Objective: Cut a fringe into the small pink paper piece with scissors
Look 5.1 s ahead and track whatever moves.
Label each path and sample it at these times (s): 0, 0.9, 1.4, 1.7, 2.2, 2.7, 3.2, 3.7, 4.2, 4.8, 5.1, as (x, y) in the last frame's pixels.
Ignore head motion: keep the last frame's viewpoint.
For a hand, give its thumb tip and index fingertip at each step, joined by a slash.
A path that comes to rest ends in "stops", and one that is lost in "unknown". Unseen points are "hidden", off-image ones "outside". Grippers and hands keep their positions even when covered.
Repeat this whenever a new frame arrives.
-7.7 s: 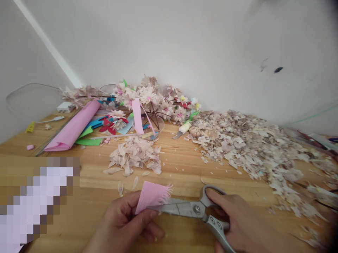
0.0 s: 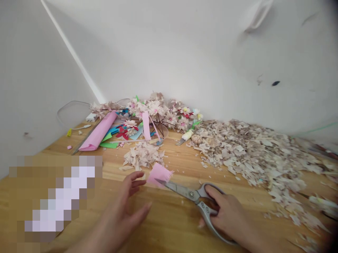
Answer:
silver scissors: (192, 195) (194, 199) (198, 201) stops
small fringed pink paper piece: (159, 176) (160, 180) stops
left hand: (147, 199)/(143, 175) (168, 190)/(166, 195) (170, 193)/(169, 197) (171, 189)/(170, 193) (168, 188)/(168, 194) (169, 193)/(169, 198) (172, 193)/(170, 197) (172, 192)/(170, 199) (171, 193)/(169, 197) (168, 192)/(167, 196) (167, 192)/(166, 197)
right hand: (199, 215)/(204, 204) (205, 225)/(209, 209) (210, 228)/(211, 212) (211, 222)/(212, 211) (211, 233)/(208, 207) (210, 234)/(209, 208) (214, 243)/(210, 212) (211, 237)/(212, 214) (209, 236)/(212, 211) (208, 237)/(212, 208) (210, 239)/(210, 209)

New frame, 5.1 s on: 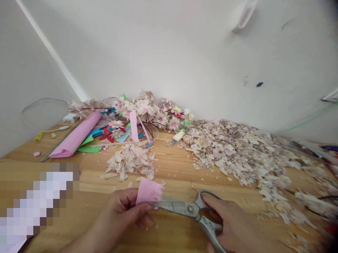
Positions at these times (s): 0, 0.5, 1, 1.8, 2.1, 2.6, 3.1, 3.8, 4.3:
right hand: outside/(204, 217) (204, 250)/(208, 223) (205, 239)/(208, 220) (206, 250)/(208, 222) (208, 246)/(211, 223) (206, 244)/(207, 218) (205, 247)/(208, 220) (206, 245)/(209, 222) (203, 247)/(205, 220)

